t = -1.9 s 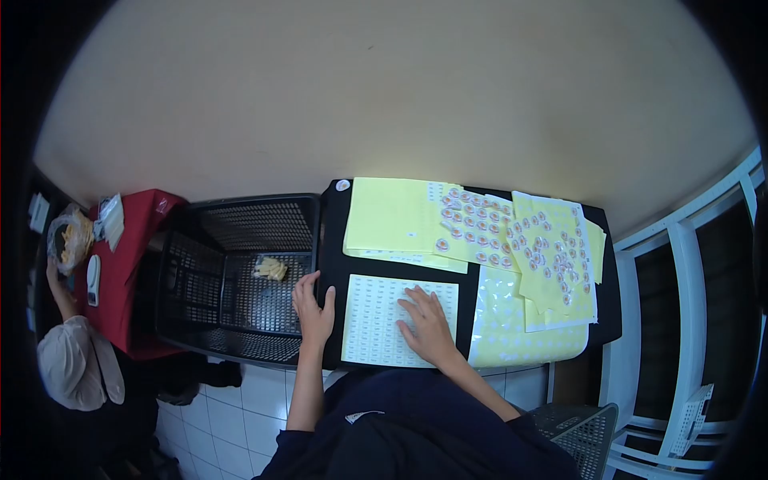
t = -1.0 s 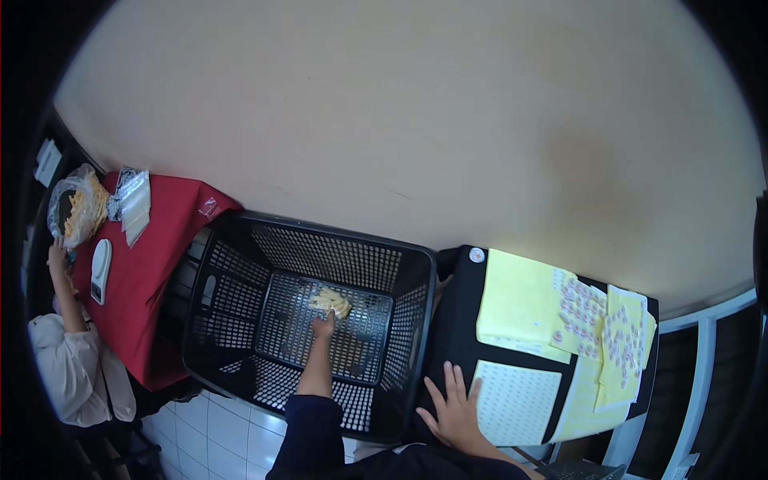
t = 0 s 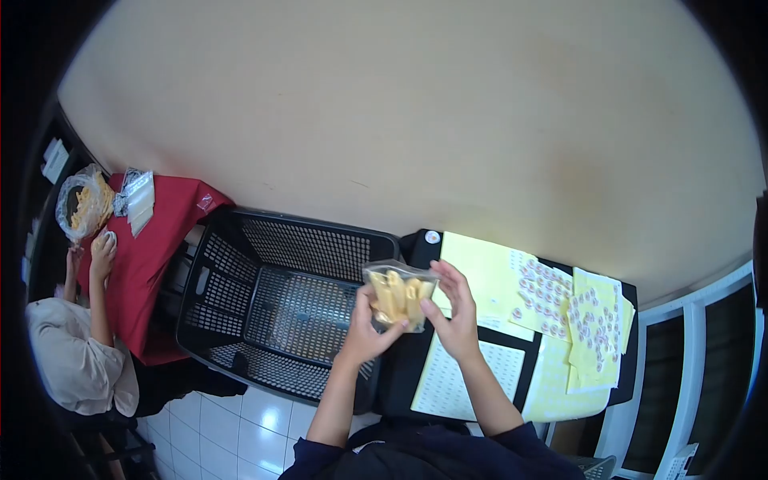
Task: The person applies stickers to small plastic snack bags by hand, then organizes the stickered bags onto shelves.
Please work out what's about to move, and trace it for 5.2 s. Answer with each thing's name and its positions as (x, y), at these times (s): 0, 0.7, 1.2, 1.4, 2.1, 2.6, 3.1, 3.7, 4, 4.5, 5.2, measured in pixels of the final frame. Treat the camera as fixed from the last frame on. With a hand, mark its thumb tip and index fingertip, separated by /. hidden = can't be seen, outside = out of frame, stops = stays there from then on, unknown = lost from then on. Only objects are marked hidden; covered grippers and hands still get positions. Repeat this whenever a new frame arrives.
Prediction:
clear bag of yellow snack sticks: (400, 296) (536, 379) (546, 397) (544, 396) (550, 390) (546, 376) (551, 387) (558, 392) (560, 390) (553, 377) (550, 372)
left hand: (406, 322)/(382, 287) (529, 358)/(530, 351) (547, 372)/(544, 363) (539, 372)/(535, 352) (545, 369)/(533, 328) (538, 358)/(527, 315) (538, 359)/(526, 317) (546, 371)/(545, 336) (547, 368)/(549, 334) (540, 354)/(541, 336) (542, 358)/(548, 333)
right hand: (421, 300)/(440, 265) (533, 359)/(536, 350) (547, 369)/(555, 359) (546, 371)/(557, 364) (547, 369)/(550, 363) (545, 356)/(548, 352) (553, 362)/(555, 357) (563, 375)/(566, 371) (563, 373)/(566, 370) (553, 358)/(557, 354) (546, 357)/(551, 356)

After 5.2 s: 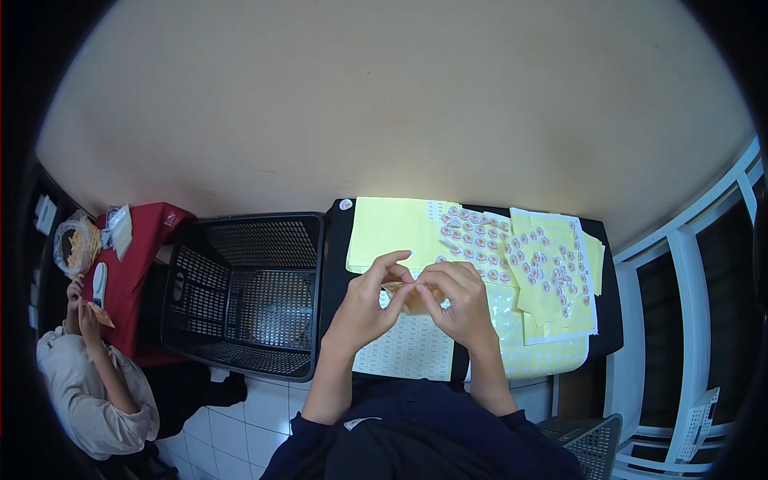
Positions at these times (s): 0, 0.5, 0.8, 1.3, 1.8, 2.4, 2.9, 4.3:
clear bag of yellow snack sticks: (414, 298) (423, 296) (417, 300) (416, 298) (417, 292) (420, 290) (410, 289) (388, 315)
left hand: (412, 286)/(406, 255) (406, 280)/(398, 267) (410, 285)/(410, 277) (409, 282)/(405, 281) (409, 276)/(405, 277) (401, 275)/(396, 256) (391, 275)/(379, 254) (376, 314)/(379, 288)
right hand: (422, 286)/(426, 284) (432, 276)/(437, 268) (429, 282)/(432, 278) (424, 284)/(427, 280) (428, 274)/(427, 270) (451, 266)/(445, 263) (440, 277)/(446, 266) (405, 299)/(413, 293)

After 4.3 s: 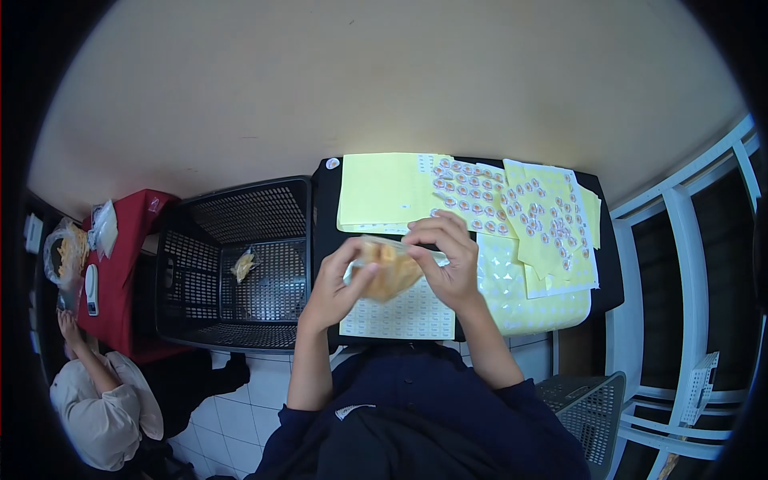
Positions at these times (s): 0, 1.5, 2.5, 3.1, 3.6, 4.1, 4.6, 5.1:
clear bag of yellow snack sticks: (386, 270) (320, 302) (330, 293) (334, 292) (336, 292) (340, 278) (370, 271) (375, 270)
left hand: (373, 270)/(374, 243) (305, 267)/(327, 260) (319, 257)/(337, 249) (323, 256)/(337, 249) (324, 258)/(337, 250) (317, 260)/(310, 246) (376, 265)/(362, 253) (388, 269)/(377, 250)
right hand: (403, 250)/(412, 243) (363, 266)/(358, 245) (358, 256)/(349, 246) (359, 256)/(352, 250) (359, 255)/(355, 252) (378, 248)/(379, 246) (393, 241)/(386, 223) (382, 251)/(386, 208)

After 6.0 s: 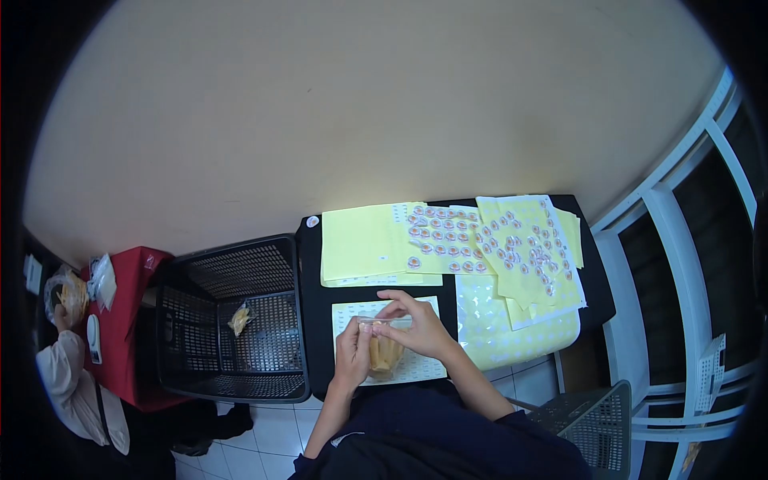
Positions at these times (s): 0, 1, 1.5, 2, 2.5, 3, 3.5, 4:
clear bag of yellow snack sticks: (383, 348) (399, 348) (401, 345) (407, 346) (380, 289) stops
round pink and white sticker: (414, 262) (414, 262) (416, 265) (419, 265) (397, 301) stops
small white rectangular label: (366, 324) (385, 317) (389, 319) (394, 320) (352, 283) (358, 283) stops
left hand: (368, 326)/(375, 326) (393, 320)/(395, 322) (397, 323)/(399, 321) (409, 341)/(402, 319) (373, 292)/(363, 274) (380, 294)/(369, 275) (381, 295)/(370, 276) (394, 295)/(375, 278)
right hand: (378, 328)/(380, 295) (420, 261)/(416, 255) (419, 262)/(422, 262) (421, 268)/(424, 269) (402, 296)/(400, 300) (400, 297)/(402, 301) stops

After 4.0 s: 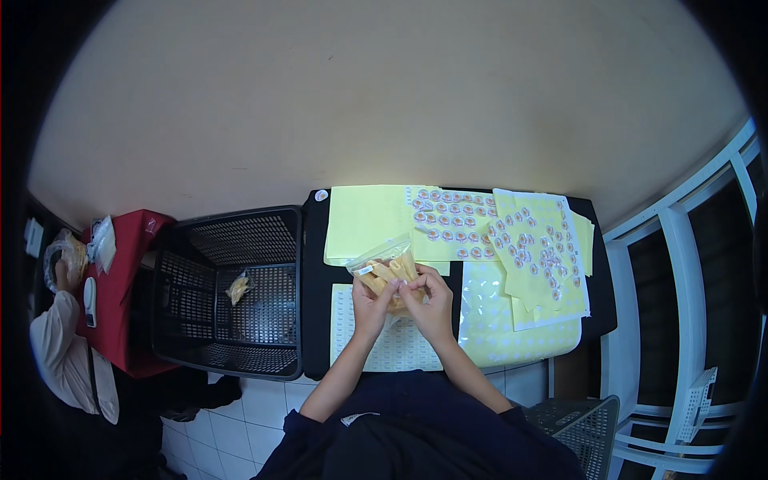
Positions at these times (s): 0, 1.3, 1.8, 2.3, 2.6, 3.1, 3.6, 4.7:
clear bag of yellow snack sticks: (388, 275) (406, 288) (454, 325) (588, 398) (578, 457) hidden hidden hidden
round pink and white sticker: (401, 288) (414, 298) (462, 339) hidden hidden hidden hidden hidden
small white rectangular label: (362, 271) (382, 273) (441, 305) hidden hidden hidden hidden hidden
left hand: (398, 282)/(380, 262) (416, 310)/(399, 268) (453, 330)/(449, 298) (544, 385)/(556, 351) (551, 364)/(557, 346) (504, 329)/(509, 334) (380, 339)/(373, 330) (255, 302)/(240, 283)
right hand: (400, 287)/(411, 291) (418, 290)/(438, 273) (465, 347)/(489, 312) (604, 419)/(603, 417) (573, 465)/(570, 463) (566, 459)/(563, 461) (541, 307)/(537, 298) (290, 353)/(280, 339)

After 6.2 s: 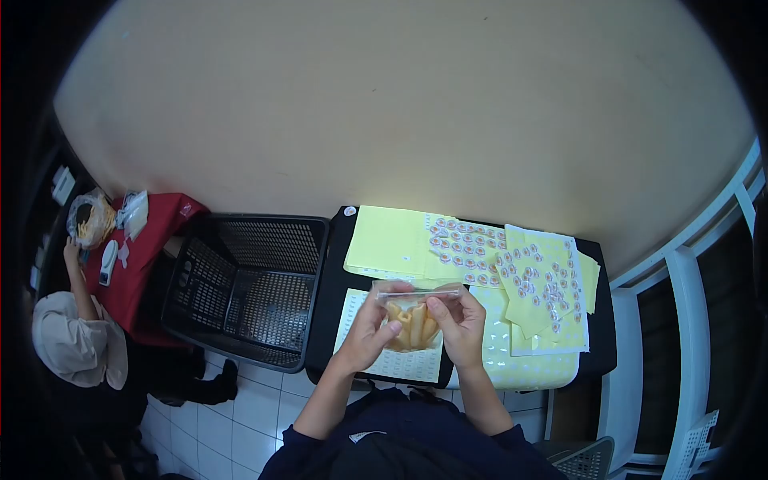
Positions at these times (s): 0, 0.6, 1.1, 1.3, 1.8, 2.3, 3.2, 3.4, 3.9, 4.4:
clear bag of yellow snack sticks: (413, 318) (391, 308) (382, 283) (381, 284) (378, 306) (344, 306) (334, 262) (299, 280) (300, 311) (312, 309)
left hand: (403, 319)/(408, 291) (394, 300)/(384, 271) (381, 272)/(359, 232) (363, 271)/(348, 233) (368, 298)/(372, 271) (336, 281)/(367, 280) (331, 246)/(365, 244) (294, 265)/(314, 263) (295, 291)/(312, 302) (310, 286)/(326, 300)
right hand: (429, 304)/(428, 297) (402, 299)/(408, 294) (402, 275)/(401, 270) (407, 275)/(402, 273) (410, 287)/(397, 288) (452, 274)/(453, 265) (411, 283)/(414, 266) (375, 301)/(375, 279) (361, 307)/(357, 282) (359, 306)/(354, 286)

